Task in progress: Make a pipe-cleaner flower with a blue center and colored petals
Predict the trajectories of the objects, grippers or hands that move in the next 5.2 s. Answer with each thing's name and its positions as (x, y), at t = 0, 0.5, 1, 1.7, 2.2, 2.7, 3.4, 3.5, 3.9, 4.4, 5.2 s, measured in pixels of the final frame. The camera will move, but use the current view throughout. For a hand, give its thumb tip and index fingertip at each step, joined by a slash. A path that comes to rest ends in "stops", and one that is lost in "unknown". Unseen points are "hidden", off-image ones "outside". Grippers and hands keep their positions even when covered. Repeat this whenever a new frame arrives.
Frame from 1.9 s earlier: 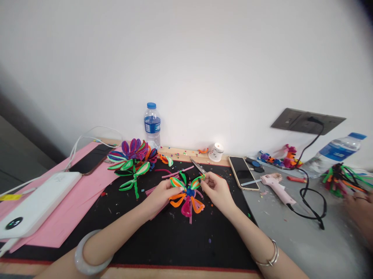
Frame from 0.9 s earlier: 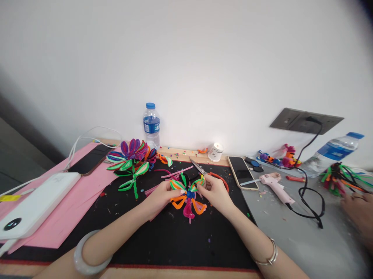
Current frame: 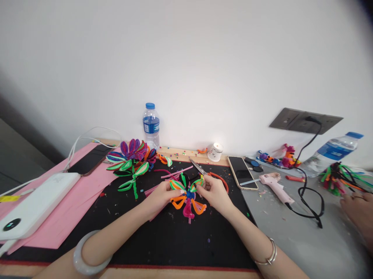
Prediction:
right hand: (198, 186)/(201, 189) (198, 185)/(201, 188) (199, 185)/(196, 184) (201, 181)/(199, 181) (201, 182)/(200, 182) (205, 179)/(204, 179) (204, 179)/(205, 181) (202, 181)/(205, 183) (199, 185)/(203, 187) (199, 185)/(203, 189) (196, 187)/(194, 187)

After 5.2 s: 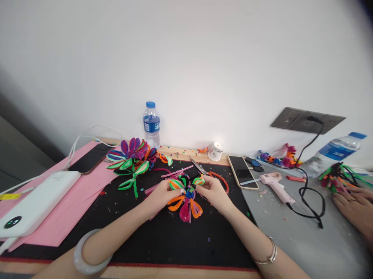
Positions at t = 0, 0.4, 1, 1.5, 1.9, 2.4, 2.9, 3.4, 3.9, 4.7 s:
pipe-cleaner flower with blue center: (186, 198) (187, 198) (188, 198) (188, 199) (189, 198) (188, 201) (186, 204) (183, 194) (183, 191) (182, 191)
green petal with orange and white stripes: (198, 182) (198, 181) (199, 182) (198, 182) (198, 181) (197, 184) (194, 186) (188, 177) (185, 171) (184, 172)
left hand: (186, 190)/(186, 192) (186, 191)/(184, 188) (188, 191)/(185, 188) (187, 188)/(186, 187) (182, 184)/(187, 185) (188, 195)/(190, 190) (191, 196)/(189, 196) (184, 185)/(183, 185) (182, 182)/(182, 179) (182, 182)/(181, 181)
right hand: (196, 187)/(195, 186) (196, 185)/(198, 187) (196, 185)/(197, 188) (195, 186)/(196, 188) (196, 186)/(197, 187) (194, 189)/(194, 189) (193, 191)/(198, 195) (231, 165)/(228, 171) (273, 182)/(281, 180) unknown

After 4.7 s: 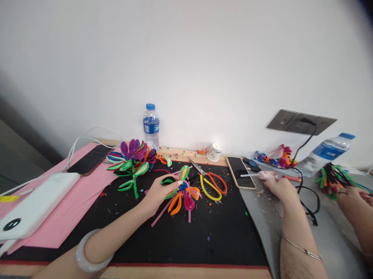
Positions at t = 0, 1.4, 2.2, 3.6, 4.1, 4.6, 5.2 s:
green petal with orange and white stripes: (184, 173) (187, 178) (189, 181) (187, 179) (184, 174) (186, 177) (188, 180)
pink hot glue gun: hidden (214, 188) (214, 190) (232, 173) (264, 166) (269, 181) (270, 184)
left hand: (182, 182)/(181, 181) (184, 187)/(183, 186) (186, 189)/(185, 188) (185, 187)/(184, 186) (182, 182)/(181, 182) (184, 185)/(183, 185) (184, 188)/(184, 188)

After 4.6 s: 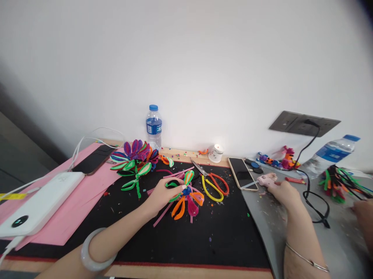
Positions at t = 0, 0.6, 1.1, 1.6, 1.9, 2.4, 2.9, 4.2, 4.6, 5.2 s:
pipe-cleaner flower with blue center: (185, 195) (185, 198) (186, 204) (187, 204) (186, 201) (183, 193) stops
green petal with orange and white stripes: (188, 177) (190, 181) (192, 187) (192, 186) (191, 185) (185, 176) stops
green and white petal: (171, 162) (171, 162) (170, 161) (179, 157) (192, 154) (202, 170) (198, 180) (196, 185) stops
left hand: (186, 185)/(185, 185) (186, 189)/(186, 188) (189, 194)/(188, 195) (190, 194)/(188, 196) (188, 192)/(187, 192) (184, 184)/(183, 184) (185, 184)/(183, 183) (186, 187)/(184, 187) stops
right hand: (266, 184)/(275, 185) (224, 155)/(216, 154) (175, 160)/(164, 160) (185, 157)/(181, 154) (195, 156)/(192, 156) (208, 171)/(202, 166) (202, 179)/(200, 177) (198, 185)/(201, 187) (198, 186)/(201, 187) (198, 185)/(199, 184)

